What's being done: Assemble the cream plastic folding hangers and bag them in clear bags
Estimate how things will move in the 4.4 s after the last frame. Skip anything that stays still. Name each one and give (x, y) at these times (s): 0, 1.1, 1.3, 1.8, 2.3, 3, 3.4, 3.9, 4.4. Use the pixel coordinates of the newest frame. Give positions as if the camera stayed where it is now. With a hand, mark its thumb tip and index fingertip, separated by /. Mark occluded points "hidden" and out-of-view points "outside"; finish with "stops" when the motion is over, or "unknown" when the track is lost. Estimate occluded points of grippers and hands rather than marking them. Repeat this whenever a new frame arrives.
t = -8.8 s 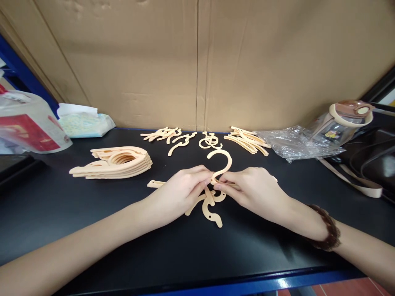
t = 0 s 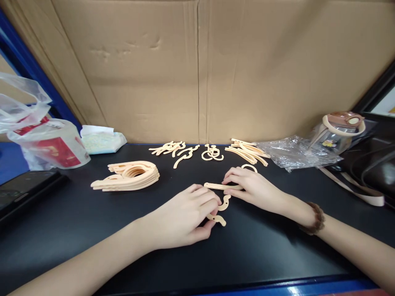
cream folding hanger with hook: (233, 187) (224, 190) (225, 193) (222, 197) (225, 190) (233, 186) (227, 182) (208, 204) (210, 204)
cream notched hanger end piece: (214, 217) (193, 187) (194, 191) (197, 200) (192, 195) (210, 180) (204, 176) (195, 170) (193, 166)
left hand: (212, 220)/(212, 223) (201, 192)/(189, 196) (207, 199)/(190, 200) (206, 202)/(193, 208) (196, 195)/(197, 191) (203, 197)/(209, 179) (186, 185)/(207, 186) (195, 171)/(196, 153) (201, 170)/(205, 181)
right hand: (225, 187)/(225, 188) (224, 193)/(225, 195) (223, 195)/(225, 197) (224, 198)/(223, 200) (225, 195)/(223, 193) (229, 191)/(232, 174) (233, 181)/(227, 171) (224, 203)/(216, 203) (225, 199)/(215, 196)

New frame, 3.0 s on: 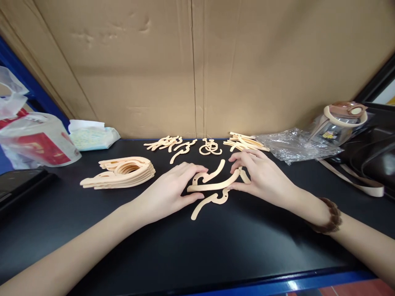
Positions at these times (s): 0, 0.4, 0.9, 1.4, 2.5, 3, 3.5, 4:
cream folding hanger with hook: (232, 180) (226, 177) (208, 199) (210, 197) (199, 197) (190, 202) (179, 181) (178, 190)
cream notched hanger end piece: (209, 175) (202, 171) (193, 165) (192, 161) (183, 160) (188, 162) (187, 170) (180, 161)
cream notched hanger end piece: (210, 198) (210, 198) (210, 198) (210, 198) (210, 198) (253, 173) (257, 182) (239, 176)
left hand: (201, 193)/(206, 174) (183, 181)/(204, 181) (191, 166)/(192, 147) (197, 164)/(203, 176) (195, 164)/(188, 179) (194, 170)/(190, 162) (222, 195)/(218, 181) (225, 192)/(223, 195)
right hand: (228, 186)/(231, 168) (232, 176)/(225, 165) (222, 199)/(214, 199) (224, 194)/(213, 192) (237, 188)/(235, 185) (256, 165)/(255, 167) (243, 171)/(240, 176) (239, 174)/(235, 184)

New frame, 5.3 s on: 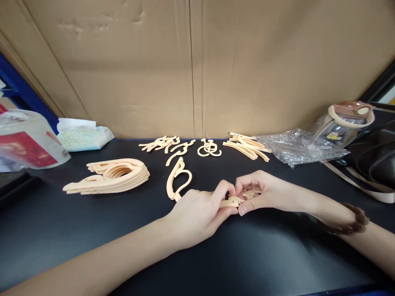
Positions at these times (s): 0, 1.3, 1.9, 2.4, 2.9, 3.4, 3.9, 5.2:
cream folding hanger with hook: (176, 196) (174, 197) (176, 197) (220, 201) (226, 218) (232, 211) (221, 216) (122, 217)
cream notched hanger end piece: (180, 167) (174, 165) (173, 166) (179, 183) hidden hidden hidden hidden
cream notched hanger end piece: (249, 193) (245, 200) (248, 196) (233, 190) (228, 180) hidden hidden hidden
left hand: (233, 208)/(231, 198) (233, 206)/(228, 203) (233, 212)/(232, 207) (221, 200)/(227, 185) (205, 198)/(227, 178) (213, 208)/(229, 177) (198, 223)/(202, 195) (123, 218)/(146, 188)
right hand: (239, 215)/(240, 207) (243, 218)/(241, 209) (243, 208)/(242, 206) (246, 190)/(238, 189) (235, 189)/(230, 181) (236, 204)/(228, 180) (238, 190)/(231, 179) (236, 196)/(229, 190)

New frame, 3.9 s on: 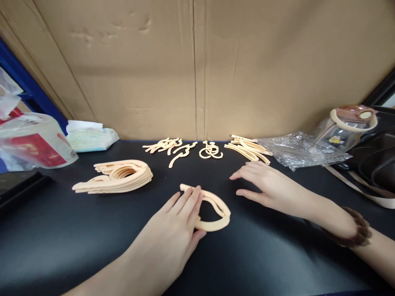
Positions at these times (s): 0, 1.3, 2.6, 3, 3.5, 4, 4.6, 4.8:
cream folding hanger with hook: (222, 217) (127, 216) (105, 225) stops
pair of cream notched hanger end pieces: (183, 151) (183, 151) (216, 201) (215, 199) (214, 202) stops
cream plastic hanger hook: hidden hidden (214, 152) (212, 150) (222, 150) (224, 146) (224, 148) (216, 177)
left hand: (199, 224)/(204, 197) (128, 218)/(150, 189) (202, 204)/(207, 193) (210, 202)/(209, 201) (210, 204)/(215, 193) (212, 200)/(215, 194) (206, 187)/(206, 171) (209, 190)/(212, 179)
right hand: (238, 192)/(232, 182) (236, 199)/(230, 192) (225, 164)/(223, 160) (215, 156)/(216, 157) (229, 151)/(230, 156) (230, 144)/(231, 149) (229, 143)/(227, 152) (221, 170)/(218, 179)

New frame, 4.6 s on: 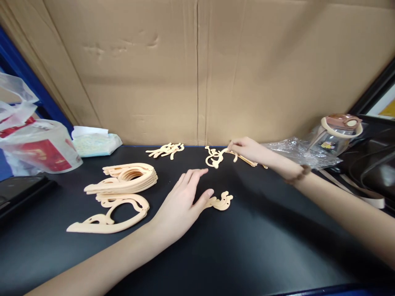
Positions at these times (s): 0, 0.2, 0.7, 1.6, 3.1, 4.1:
cream plastic hanger hook: (225, 153) (219, 180) (224, 181) (209, 165) (228, 170) (230, 153)
cream curved hanger arm: hidden hidden hidden (238, 164) (215, 184) (215, 171)
cream curved hanger arm: hidden hidden hidden (242, 169) hidden (218, 179)
left hand: (211, 190)/(209, 174) (213, 192)/(215, 182) (219, 203)/(220, 197) (206, 178)/(203, 181) (221, 188)/(215, 192) (193, 160)/(187, 178)
right hand: (230, 148)/(228, 156) (223, 173)/(221, 182) (226, 173)/(224, 178) (245, 170)/(243, 168) (222, 181)/(214, 184) (235, 162)/(236, 174)

